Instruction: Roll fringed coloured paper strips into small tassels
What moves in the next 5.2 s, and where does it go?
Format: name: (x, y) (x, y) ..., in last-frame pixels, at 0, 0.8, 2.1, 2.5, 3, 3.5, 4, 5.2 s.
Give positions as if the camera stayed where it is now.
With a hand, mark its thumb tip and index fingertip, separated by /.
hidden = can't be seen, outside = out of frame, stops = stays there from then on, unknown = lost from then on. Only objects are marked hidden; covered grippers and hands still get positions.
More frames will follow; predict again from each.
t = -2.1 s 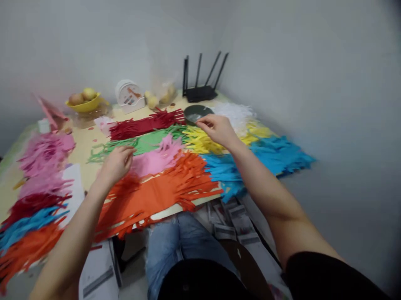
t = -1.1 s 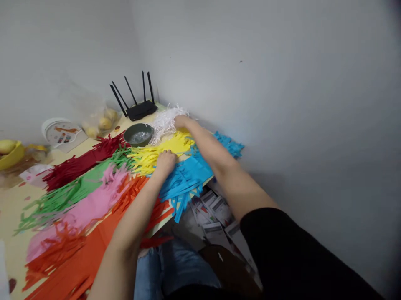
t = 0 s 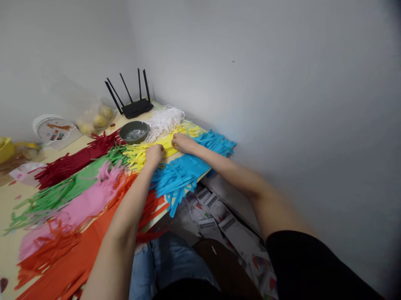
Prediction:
yellow fringed paper strip: (167, 147) (167, 145) hidden (26, 253) (23, 260) (39, 267) (31, 276) (25, 288)
right hand: (174, 146)/(172, 145) (169, 154)/(166, 151) (151, 138)/(156, 138) (42, 234)/(48, 230) (30, 269)/(44, 255) (77, 238)/(62, 248) (45, 256)/(69, 250) (41, 281)/(61, 265)

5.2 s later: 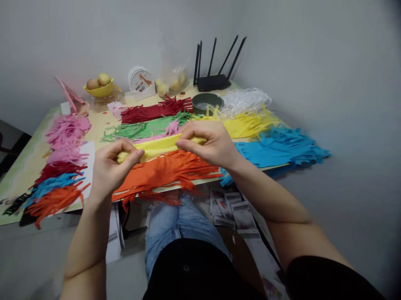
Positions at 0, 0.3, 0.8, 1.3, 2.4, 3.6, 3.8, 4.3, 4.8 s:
yellow fringed paper strip: (159, 147) (161, 147) (160, 147) (160, 149) (164, 159) (167, 126) (133, 121) (150, 130) (150, 136)
left hand: (141, 151)/(136, 156) (145, 152)/(140, 149) (142, 152)/(143, 152) (148, 156)/(145, 154) (160, 162)/(161, 161) (152, 113)/(153, 115) (122, 106)/(120, 112) (143, 118)/(142, 120) (155, 119)/(153, 122)
right hand: (178, 144)/(179, 146) (177, 144)/(176, 143) (179, 145)/(174, 146) (176, 148)/(172, 143) (176, 159)/(169, 163) (159, 113)/(155, 114) (185, 88)/(182, 91) (194, 104)/(198, 101) (196, 105)/(199, 101)

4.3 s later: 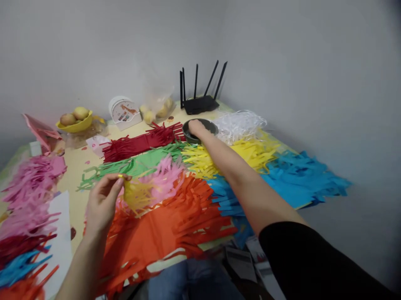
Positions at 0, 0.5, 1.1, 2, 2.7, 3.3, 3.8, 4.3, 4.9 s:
yellow fringed paper strip: (135, 193) (137, 201) (137, 211) (131, 269) (133, 262) (129, 279) (94, 227) (22, 215) hidden
left hand: (124, 179)/(124, 178) (141, 179)/(139, 178) (140, 191)/(138, 188) (130, 258)/(135, 253) (130, 260)/(129, 252) (120, 276)/(116, 254) (63, 224)/(60, 211) (55, 221)/(51, 222) (244, 163)/(244, 160)
right hand: (185, 132)/(189, 128) (188, 133)/(191, 129) (159, 163)/(161, 161) (132, 267)/(135, 252) (121, 285)/(129, 251) (117, 276)/(119, 277) (131, 244)/(127, 217) (261, 179)/(255, 181) (256, 159)/(250, 159)

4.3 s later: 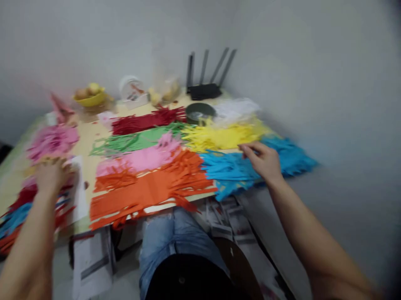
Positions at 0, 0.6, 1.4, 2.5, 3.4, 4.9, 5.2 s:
yellow fringed paper strip: hidden (237, 129) (235, 125) (223, 129) (139, 99) (146, 182) (147, 186)
left hand: (78, 167)/(75, 169) (232, 140)/(234, 138) (227, 123)/(230, 123) (223, 118)/(224, 119) (114, 95)/(111, 106) (119, 192)/(122, 191) (122, 196)/(124, 201)
right hand: (240, 146)/(237, 150) (243, 138)/(239, 139) (229, 136)/(224, 134) (222, 127)/(221, 126) (253, 105)/(244, 118) (172, 175)/(167, 177) (175, 173)/(170, 179)

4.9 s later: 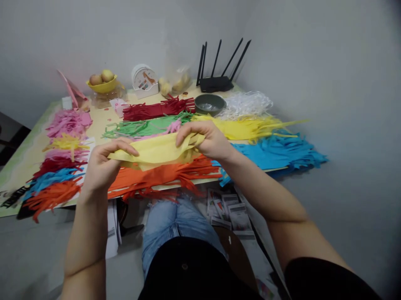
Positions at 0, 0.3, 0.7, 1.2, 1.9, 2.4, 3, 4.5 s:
yellow fringed paper strip: (157, 150) (158, 152) (166, 155) (159, 148) (159, 147) (164, 153) (161, 150) (161, 150)
left hand: (132, 156)/(135, 156) (138, 153)/(137, 164) (162, 156)/(150, 164) (148, 151)/(141, 157) (131, 154)/(138, 158) (158, 159)/(151, 162) (155, 153)/(144, 157) (150, 155)/(149, 154)
right hand: (181, 144)/(176, 147) (184, 143)/(179, 149) (192, 144)/(180, 153) (169, 145)/(173, 147) (187, 142)/(176, 148) (176, 149)/(168, 142) (170, 148)/(172, 152) (175, 151)/(171, 149)

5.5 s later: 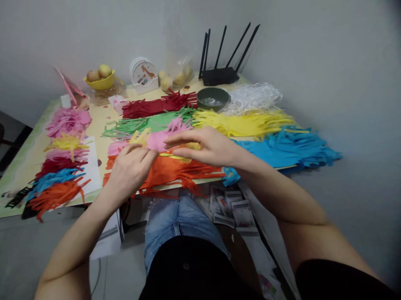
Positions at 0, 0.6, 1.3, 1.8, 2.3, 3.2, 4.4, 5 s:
yellow fringed paper strip: (164, 152) (160, 156) (180, 181) hidden hidden (157, 162) (158, 183) (129, 187)
left hand: (152, 157)/(160, 159) (147, 147)/(153, 143) (175, 165)/(172, 175) unknown
right hand: (171, 157)/(161, 150) (148, 148)/(147, 147) (173, 168)/(169, 167) (184, 128)/(179, 129) (200, 99)/(205, 96) (156, 147)/(156, 147) (147, 163)/(150, 167) (150, 160)/(143, 155)

